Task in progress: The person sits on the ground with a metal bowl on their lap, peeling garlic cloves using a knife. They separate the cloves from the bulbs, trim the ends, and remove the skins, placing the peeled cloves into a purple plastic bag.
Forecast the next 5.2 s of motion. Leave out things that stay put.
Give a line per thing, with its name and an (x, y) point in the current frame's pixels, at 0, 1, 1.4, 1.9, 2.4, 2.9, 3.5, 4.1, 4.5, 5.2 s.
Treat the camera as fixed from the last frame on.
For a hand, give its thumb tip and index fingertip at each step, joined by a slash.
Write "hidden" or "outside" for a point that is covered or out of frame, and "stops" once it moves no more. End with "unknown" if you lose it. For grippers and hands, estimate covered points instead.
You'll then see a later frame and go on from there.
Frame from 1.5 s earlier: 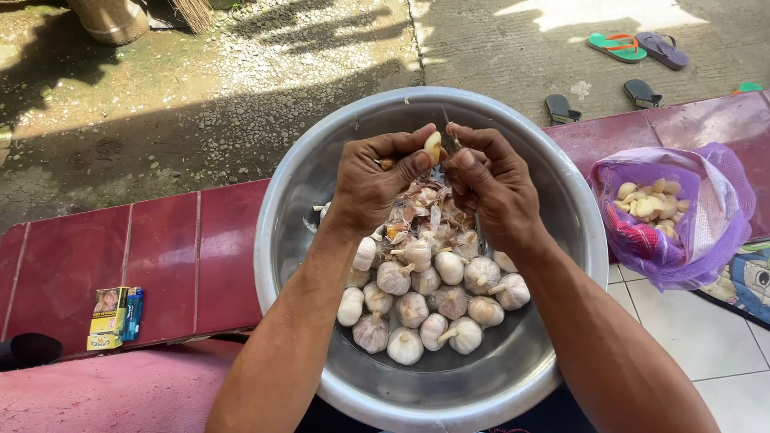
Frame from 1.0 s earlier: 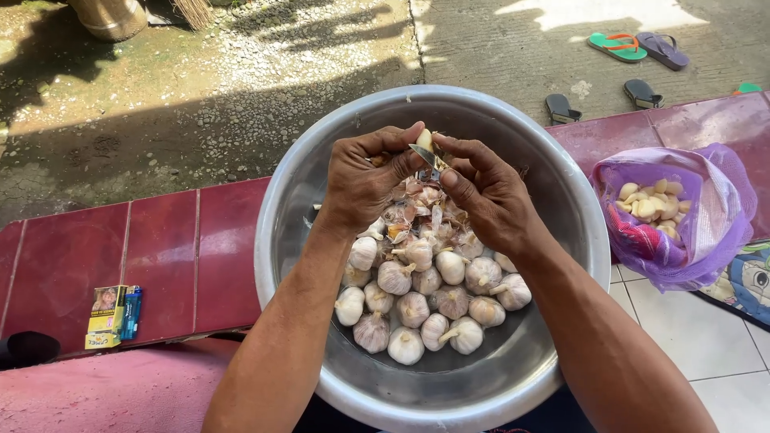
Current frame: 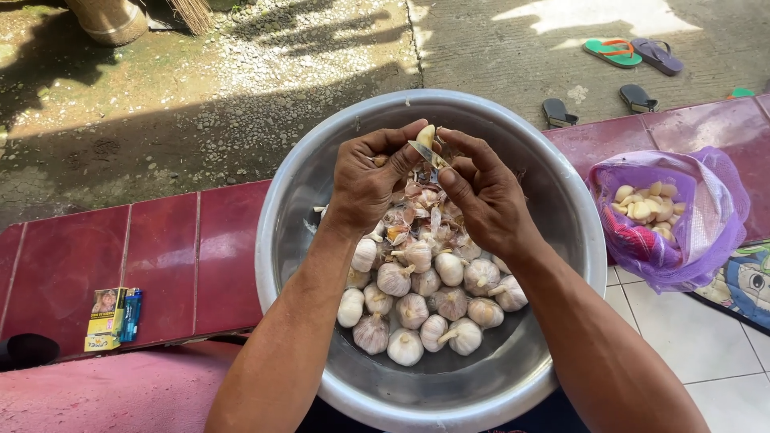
small kitchen knife: (438, 162) (431, 178) (429, 182) (444, 182) (468, 177) (459, 162) (465, 159) (485, 154) (488, 158) (481, 158)
pale garlic clove: (426, 137) (548, 158) hidden hidden hidden hidden hidden hidden hidden hidden
yellowish garlic clove: hidden hidden hidden hidden hidden (397, 161) (425, 162) (437, 160) (438, 165) (436, 167)
left hand: (424, 146)/(427, 125) (553, 156)/(558, 147) (681, 126)/(674, 141) (375, 189)/(378, 182) (386, 189)/(384, 179) (410, 173)/(406, 157) (416, 165)/(423, 145) (433, 177)/(435, 153) (430, 169)/(435, 171) (402, 151)/(417, 147)
right hand: (445, 173)/(443, 130) (456, 162)/(468, 144) (436, 197)/(438, 177) (456, 197)/(454, 184) (460, 197)/(467, 189) (430, 164)/(442, 177) (429, 168)/(429, 157) (447, 161)/(441, 156) (447, 164)/(442, 162) (444, 172)/(438, 157)

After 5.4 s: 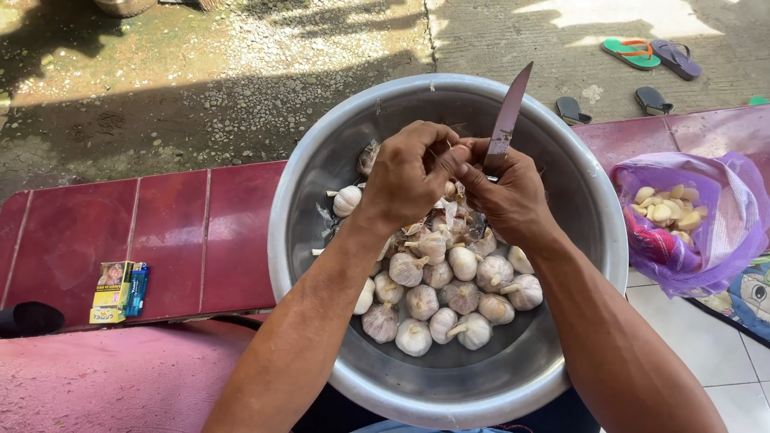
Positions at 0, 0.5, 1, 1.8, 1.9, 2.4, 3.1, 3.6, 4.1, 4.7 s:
small kitchen knife: (498, 149) (495, 142) (506, 141) (524, 135) (520, 136) (454, 154) (456, 148) (455, 141) (461, 136) (460, 131)
yellowish garlic clove: (457, 153) (449, 149) (461, 151) (467, 137) (466, 134) (442, 126) (446, 123) (447, 119) (459, 124) (457, 119)
left hand: (463, 144)/(457, 146) (442, 119)/(444, 136) (454, 121)/(456, 137) (461, 138)/(465, 126) (463, 135)/(472, 123) (430, 121)/(439, 108) (442, 128)/(444, 107) (445, 127)/(443, 104) (458, 130)/(457, 123) (457, 130)/(450, 124)
right hand: (454, 163)/(452, 152) (457, 151)/(460, 140) (464, 164)/(465, 139) (461, 149)/(483, 114) (455, 149)/(480, 117) (459, 161)/(460, 113) (465, 155)/(461, 111) (464, 149)/(460, 108) (468, 146)/(462, 128) (470, 142)/(466, 112)

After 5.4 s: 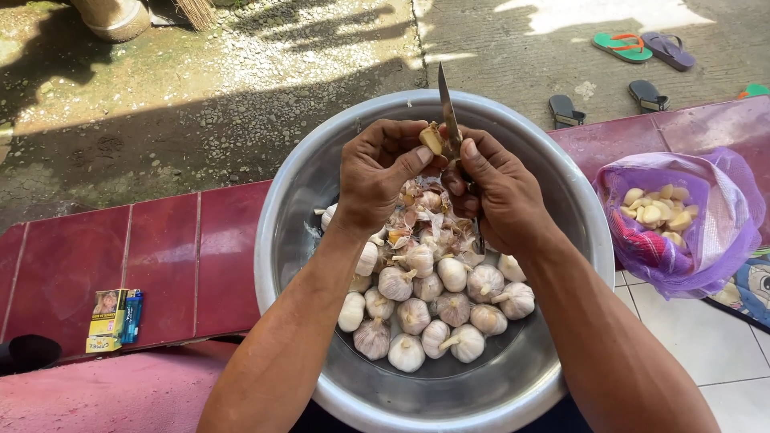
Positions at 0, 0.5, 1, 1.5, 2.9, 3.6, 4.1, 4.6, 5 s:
small kitchen knife: (456, 147) (436, 157) (437, 159) (435, 164) (442, 156) (433, 169) (460, 139) (447, 151) (453, 155)
yellowish garlic clove: (432, 141) (422, 129) (427, 136) (427, 139) (446, 151) (431, 147) (437, 151) (441, 160) (419, 156)
left hand: (432, 146)/(426, 125) (418, 144)/(411, 114) (425, 147)/(421, 130) (418, 144)/(419, 125) (436, 156)/(438, 147) (422, 152)/(429, 137) (431, 155)/(436, 137) (441, 162)/(442, 148) (413, 156)/(415, 136)
right hand: (467, 140)/(446, 131) (445, 169)/(444, 129) (444, 167)/(438, 131) (447, 177)/(443, 136) (444, 166)/(440, 142) (447, 175)/(442, 135) (474, 158)/(468, 130) (455, 159)/(448, 135) (475, 169)/(466, 134)

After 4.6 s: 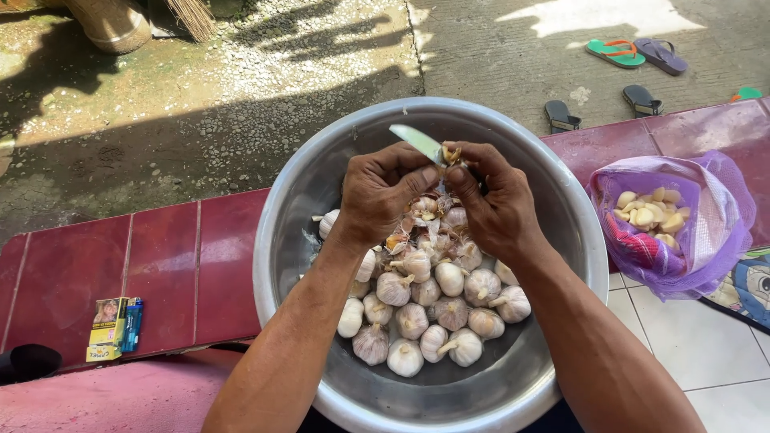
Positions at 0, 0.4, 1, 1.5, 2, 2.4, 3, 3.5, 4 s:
small kitchen knife: (442, 158) (448, 160) (452, 174) (450, 185) (489, 171) (499, 164) (463, 173) (443, 179) (442, 185)
yellowish garlic clove: (436, 166) (414, 162) (389, 154) hidden hidden hidden hidden hidden hidden
left hand: (436, 168)/(436, 154) (409, 162)/(410, 143) (383, 153)/(383, 138) (657, 190)/(669, 194) (550, 251)/(589, 248) (415, 290)/(430, 295) (396, 236)/(390, 243) (384, 236)/(389, 239) (415, 248)/(424, 244)
right hand: (449, 165)/(442, 141) (469, 175)/(460, 140) (477, 185)/(462, 154) (499, 198)/(505, 182) (494, 212)/(494, 201) (506, 182)/(498, 174) (463, 199)/(461, 187) (432, 209)/(431, 208) (430, 216)/(437, 215)

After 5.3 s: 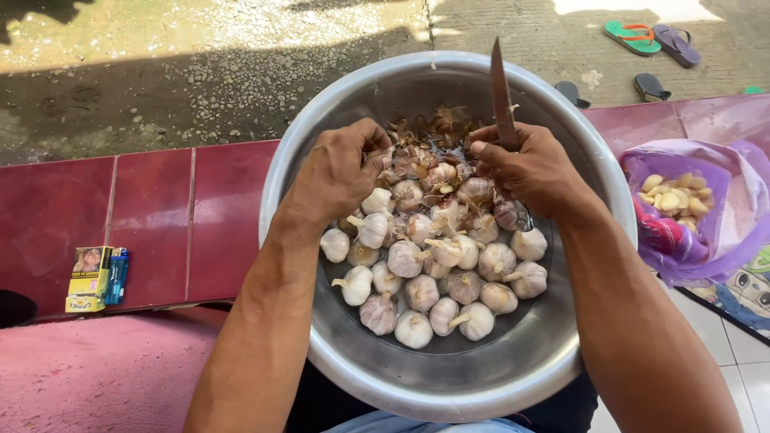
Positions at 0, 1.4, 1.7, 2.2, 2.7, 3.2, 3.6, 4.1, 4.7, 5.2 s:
small kitchen knife: (507, 132) (465, 122) (465, 126) (466, 129) (468, 129) (480, 106) (478, 99) (518, 113) (520, 118) (523, 116)
small garlic clove: hidden (453, 107) (453, 111) (458, 113) (469, 118) (466, 110) (467, 111) (479, 121) (478, 125) (473, 132)
left hand: (384, 163)/(389, 150) (453, 116)/(452, 96) (453, 118)/(452, 99) (460, 123)/(457, 105) (473, 127)/(469, 123) (471, 122)/(471, 111) (465, 125)/(467, 97) (478, 136)/(476, 110) (483, 142)/(478, 121) (463, 131)/(467, 117)
right hand: (473, 144)/(475, 137) (473, 129)/(464, 87) (470, 130)/(459, 91) (466, 135)/(455, 113) (469, 135)/(465, 119) (493, 110)/(486, 131) (490, 105)/(485, 121) (500, 100)/(490, 111) (480, 127)/(479, 132) (477, 129)/(478, 131)

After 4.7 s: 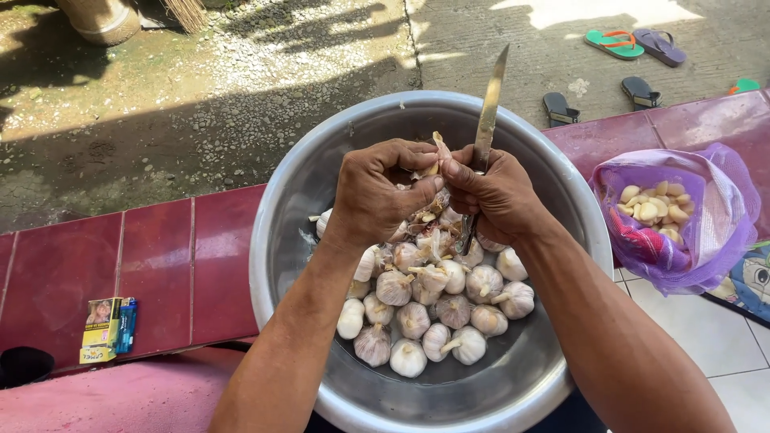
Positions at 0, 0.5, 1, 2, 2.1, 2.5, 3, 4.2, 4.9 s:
small kitchen knife: (481, 150) (483, 148) (488, 145) (488, 145) (492, 144) (474, 147) (497, 144) (478, 172) (494, 168)
garlic piece with papery skin: hidden hidden hidden (425, 148) (424, 147) (416, 146) (414, 143) (434, 172) (445, 171)
left hand: (444, 178)/(437, 159) (426, 168)/(427, 156) (425, 163)/(433, 153) (428, 155)/(431, 166) (425, 152)/(431, 165) (419, 146)/(430, 164) (408, 141)/(418, 155) (428, 189)/(427, 174) (447, 180)/(449, 179)
right hand: (444, 162)/(446, 166) (442, 165)/(444, 165) (447, 160)/(442, 157) (444, 167)/(455, 144) (445, 167)/(456, 145) (439, 166)/(442, 154) (450, 161)/(455, 143) (435, 193)/(436, 165) (452, 186)/(448, 159)

